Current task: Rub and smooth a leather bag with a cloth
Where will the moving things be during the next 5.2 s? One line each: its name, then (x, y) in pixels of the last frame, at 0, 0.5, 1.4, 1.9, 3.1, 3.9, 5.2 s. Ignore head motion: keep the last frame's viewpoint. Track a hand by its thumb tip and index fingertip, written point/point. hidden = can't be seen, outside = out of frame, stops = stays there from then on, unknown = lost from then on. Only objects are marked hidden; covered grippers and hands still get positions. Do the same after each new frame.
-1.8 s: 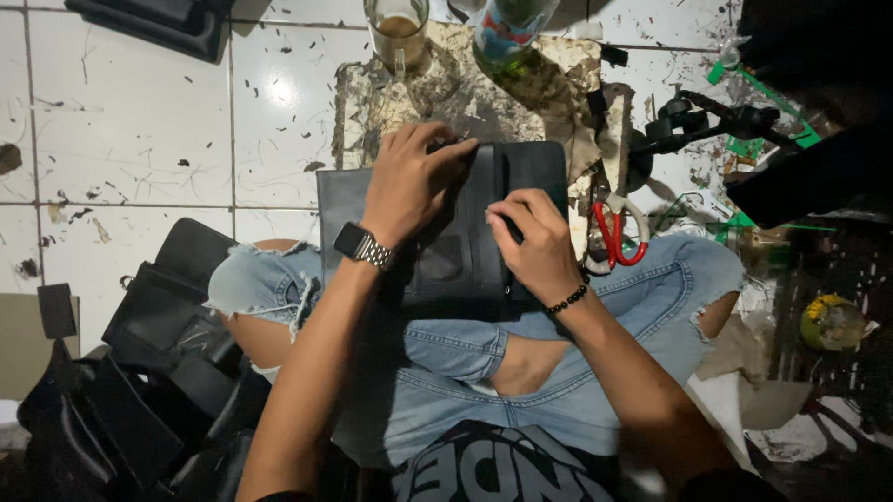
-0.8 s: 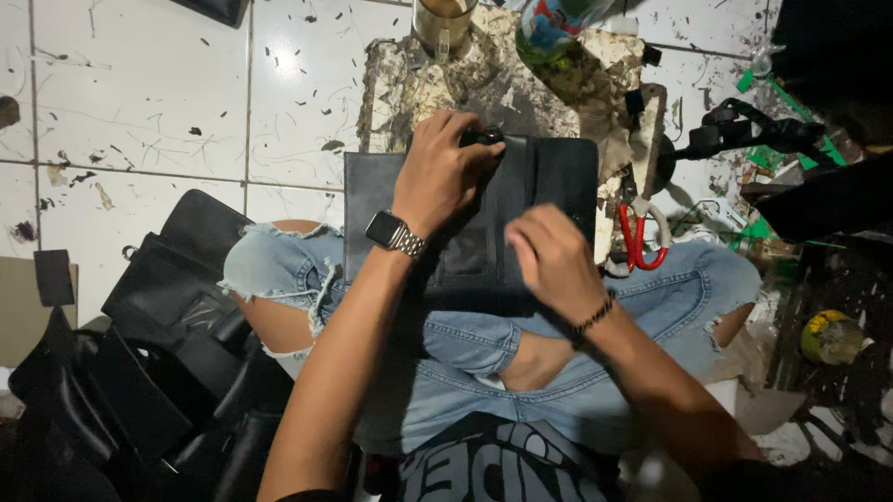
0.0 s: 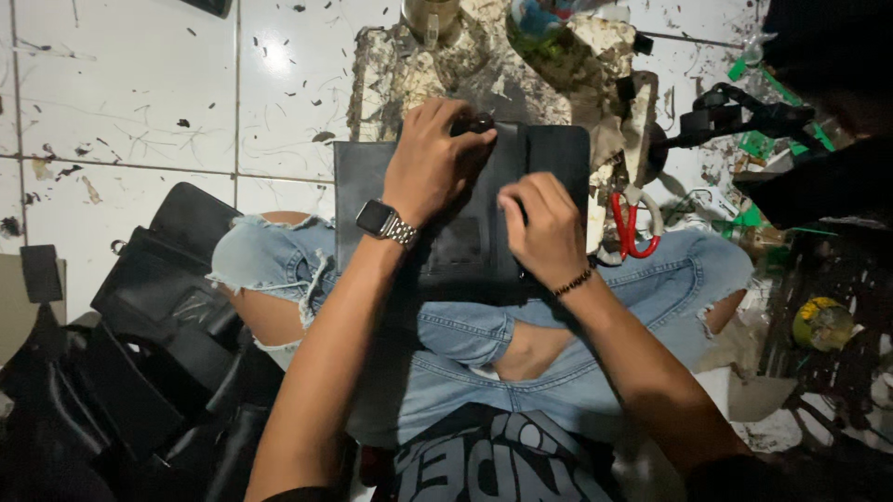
left hand: (461, 178)/(487, 143) (460, 177)/(490, 139) (479, 145)/(488, 116) (477, 150)/(491, 121) (476, 155)/(499, 126) (474, 158)/(498, 123) (432, 127)/(447, 78)
right hand: (502, 196)/(503, 194) (501, 175)/(502, 180) (504, 201)/(500, 158) (498, 205)/(495, 172) (508, 219)/(510, 215) (517, 268)/(517, 262) (503, 284)/(498, 290)

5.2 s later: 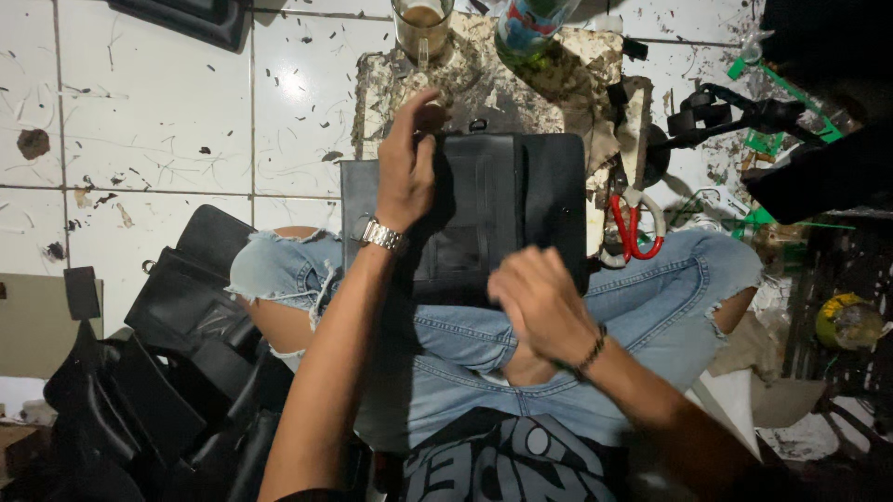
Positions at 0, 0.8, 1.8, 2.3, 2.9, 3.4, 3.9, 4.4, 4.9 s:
black leather bag: (466, 219) (483, 229) (502, 266) (504, 288) (467, 290) (477, 168) (464, 178) (459, 183) (451, 189)
small grey cloth wad: hidden (560, 329) (670, 292) (648, 289) (685, 289) (622, 297) hidden hidden hidden
left hand: (426, 142)/(437, 97) (494, 155)/(450, 156) (437, 318)/(369, 231) (463, 344)/(461, 337) (436, 344)/(432, 343) (515, 280)/(513, 275) (483, 246)/(445, 199) (539, 225)/(513, 187) (493, 192)/(494, 139)
right hand: (501, 289)/(497, 294) (566, 313)/(563, 331) (676, 273)/(662, 281) (651, 274)/(644, 275) (692, 281)/(676, 276) (635, 290)/(624, 289) (513, 249)/(515, 253) (538, 256)/(521, 218) (514, 256)/(518, 262)

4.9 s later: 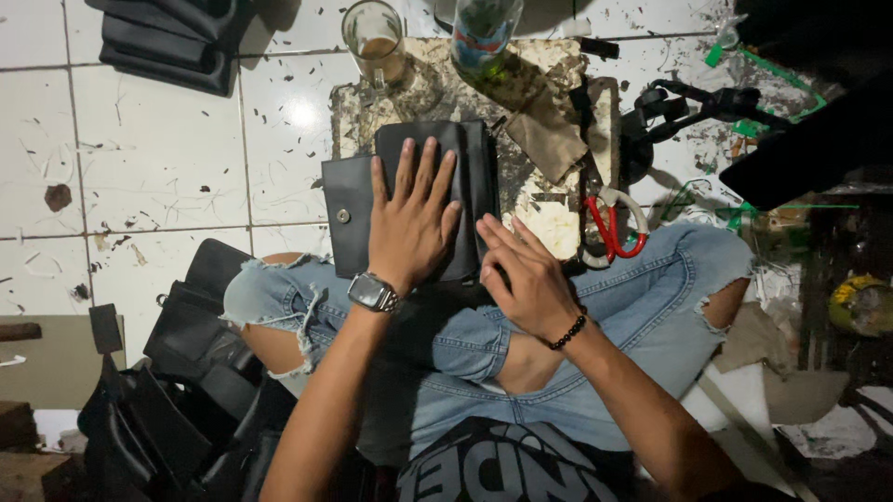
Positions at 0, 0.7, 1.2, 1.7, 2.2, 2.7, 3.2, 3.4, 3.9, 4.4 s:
right hand: (481, 264)/(487, 270) (474, 244)/(475, 234) (473, 134)/(471, 138) (464, 129)/(467, 131) (468, 176)/(468, 179) (474, 241)/(472, 244) (475, 263)/(473, 265) (476, 227)/(477, 228) (472, 179)/(472, 182) (471, 173)/(473, 179)

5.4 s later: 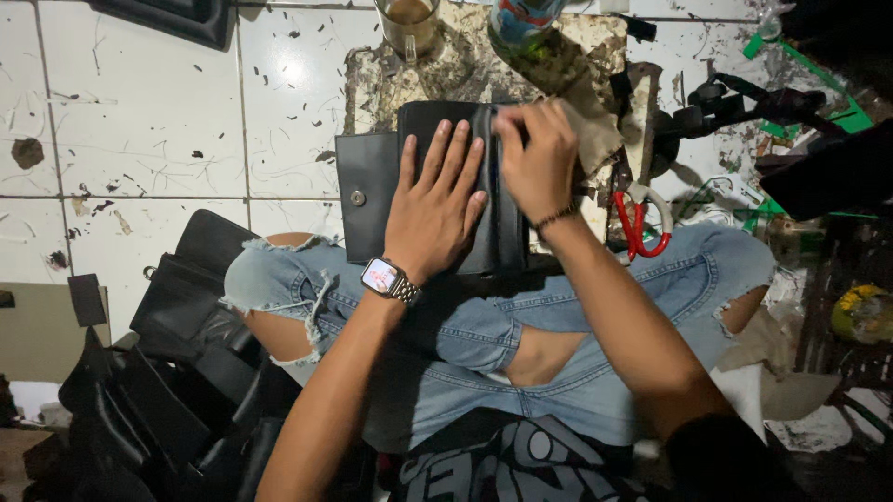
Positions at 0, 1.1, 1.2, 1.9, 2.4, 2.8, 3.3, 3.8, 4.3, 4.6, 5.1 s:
small grey cloth wad: hidden (497, 122) (498, 122) (497, 170) (500, 175) (501, 193) (501, 191) (500, 165) (500, 140) (503, 205) (502, 183)
right hand: (502, 119)/(503, 124) (513, 113)/(497, 112) (510, 112)/(497, 112) (510, 167)/(499, 163) (509, 166)/(500, 168) (520, 189)/(501, 188) (512, 183)/(500, 187) (521, 140)/(510, 141) (509, 134)/(505, 133) (514, 196)/(501, 198) (518, 161)/(505, 162)

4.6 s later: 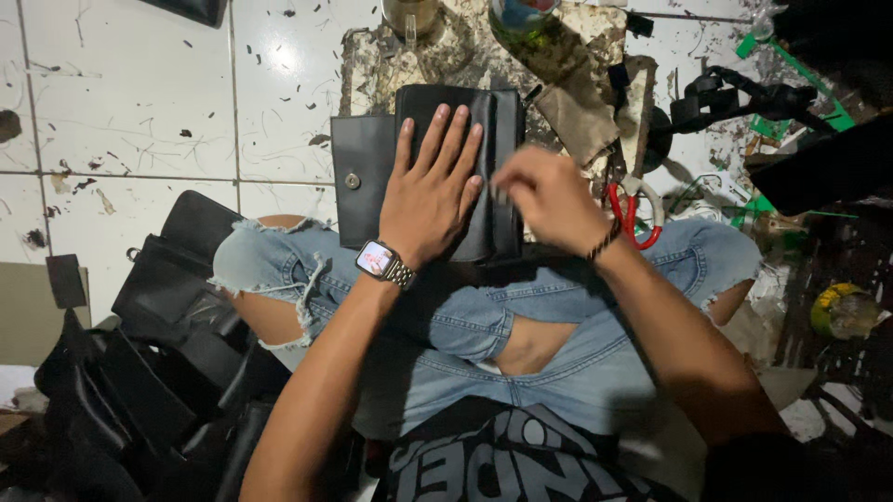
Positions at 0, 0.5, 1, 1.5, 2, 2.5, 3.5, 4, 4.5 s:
small grey cloth wad: (498, 192) (497, 170) (497, 148) (498, 167) (495, 218) (494, 244) (498, 209) (493, 209) (494, 233)
right hand: (509, 184)/(497, 185) (514, 149)/(502, 149) (505, 140)/(500, 141) (515, 162)/(501, 167) (514, 212)/(495, 213) (509, 235)/(495, 242) (514, 206)/(499, 206) (510, 203)/(496, 203) (510, 229)/(495, 232)

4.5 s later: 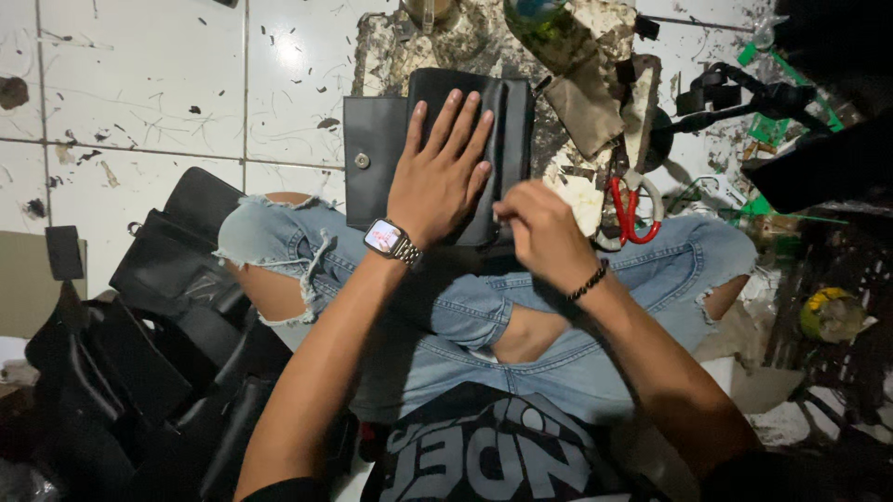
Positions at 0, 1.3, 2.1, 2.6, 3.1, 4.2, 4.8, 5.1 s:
right hand: (516, 214)/(500, 217) (511, 224)/(499, 229) (514, 221)/(502, 221) (573, 175)/(560, 169) (506, 241)/(508, 217) (546, 184)/(557, 157) (511, 180)/(510, 173) (510, 174)/(510, 172)

